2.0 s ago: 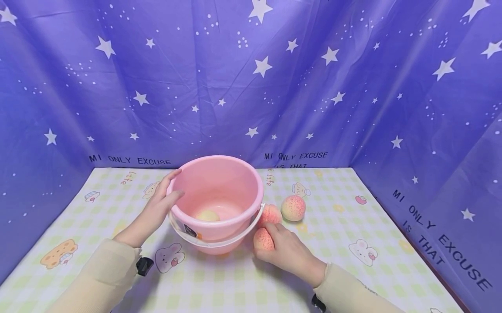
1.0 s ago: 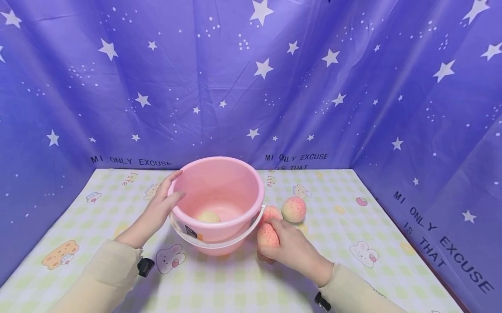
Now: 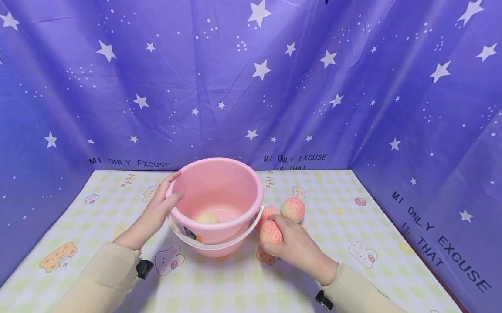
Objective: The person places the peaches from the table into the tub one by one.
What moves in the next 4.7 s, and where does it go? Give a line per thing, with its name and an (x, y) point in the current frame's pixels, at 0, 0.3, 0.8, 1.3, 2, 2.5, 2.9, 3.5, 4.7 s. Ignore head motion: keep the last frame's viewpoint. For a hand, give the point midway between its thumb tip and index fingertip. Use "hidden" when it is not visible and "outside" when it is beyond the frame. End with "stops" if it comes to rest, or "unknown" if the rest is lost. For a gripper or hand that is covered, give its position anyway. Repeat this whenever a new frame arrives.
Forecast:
pink and yellow peach: (271, 234) (272, 232) (274, 229) (274, 226) (275, 222) (278, 219) (280, 215) (280, 212) (284, 203)
right hand: (271, 231) (272, 229) (273, 226) (272, 223) (273, 220) (277, 215) (279, 212) (279, 208) (282, 199)

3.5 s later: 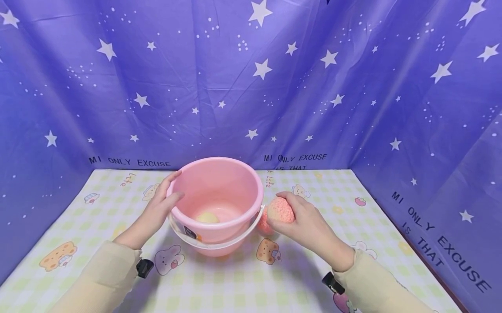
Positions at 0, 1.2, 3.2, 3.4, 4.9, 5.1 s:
pink and yellow peach: (281, 212) (284, 203) (282, 187) (280, 187) (257, 183) (255, 183)
right hand: (279, 208) (282, 199) (279, 180) (278, 179) (256, 177) (253, 177)

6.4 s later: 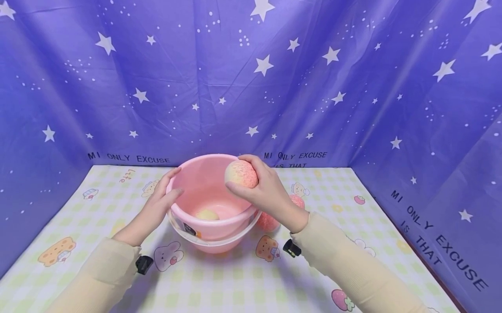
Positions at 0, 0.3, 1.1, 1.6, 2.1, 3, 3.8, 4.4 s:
pink and yellow peach: (242, 177) (238, 175) (230, 175) (226, 175) (223, 176) (214, 179) (214, 180) (223, 207)
right hand: (239, 172) (236, 172) (229, 172) (226, 174) (222, 176) (215, 179) stops

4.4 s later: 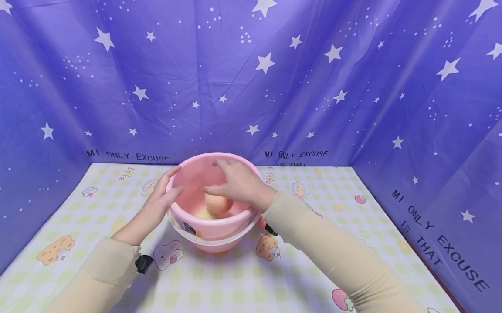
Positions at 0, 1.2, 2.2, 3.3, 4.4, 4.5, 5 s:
right hand: (214, 179) (223, 176) (238, 173) (255, 172) (272, 172) (273, 173) (277, 174)

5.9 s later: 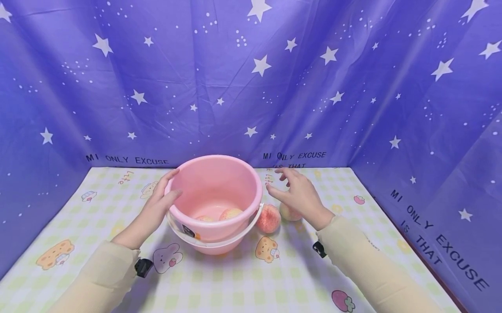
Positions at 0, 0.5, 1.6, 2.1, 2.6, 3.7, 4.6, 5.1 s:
right hand: (277, 180) (280, 182) (285, 190) (287, 192) (290, 194) (290, 198) stops

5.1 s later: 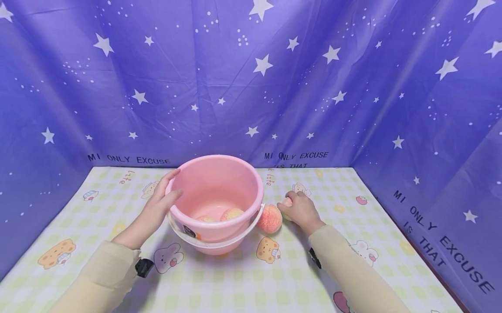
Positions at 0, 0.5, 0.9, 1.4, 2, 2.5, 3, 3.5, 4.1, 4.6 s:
pink and yellow peach: (293, 208) (293, 208) (293, 207) (293, 205) (294, 203) (294, 203) (292, 203) (294, 200) (294, 197) (295, 195)
right hand: (290, 201) (290, 201) (291, 200) (292, 198) (292, 197) (291, 196) (290, 196) (291, 194) (291, 191) (292, 187)

